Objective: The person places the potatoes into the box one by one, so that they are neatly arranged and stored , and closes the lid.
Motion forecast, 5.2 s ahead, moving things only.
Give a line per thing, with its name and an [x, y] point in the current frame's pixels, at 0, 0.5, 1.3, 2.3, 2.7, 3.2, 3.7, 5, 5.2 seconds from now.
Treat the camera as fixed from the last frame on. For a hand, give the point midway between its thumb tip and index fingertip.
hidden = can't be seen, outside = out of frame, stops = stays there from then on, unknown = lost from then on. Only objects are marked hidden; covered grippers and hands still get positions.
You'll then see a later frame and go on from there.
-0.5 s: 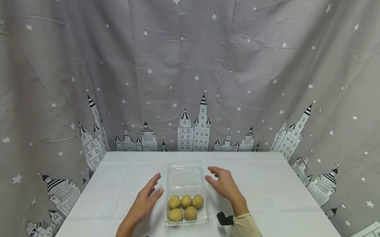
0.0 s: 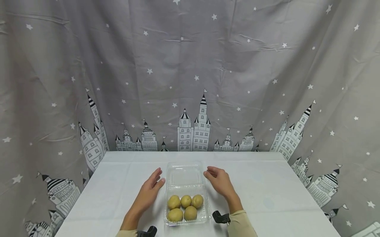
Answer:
clear plastic clamshell box: [186, 195] [186, 195] [186, 193] [188, 197] [188, 203] stops
left hand: [156, 173] [157, 171] [155, 169] [154, 175] [157, 185] [159, 198] [160, 202] [161, 211] [160, 211]
right hand: [199, 169] [198, 170] [200, 167] [203, 173] [203, 180] [201, 196] [202, 201] [202, 218] [202, 218]

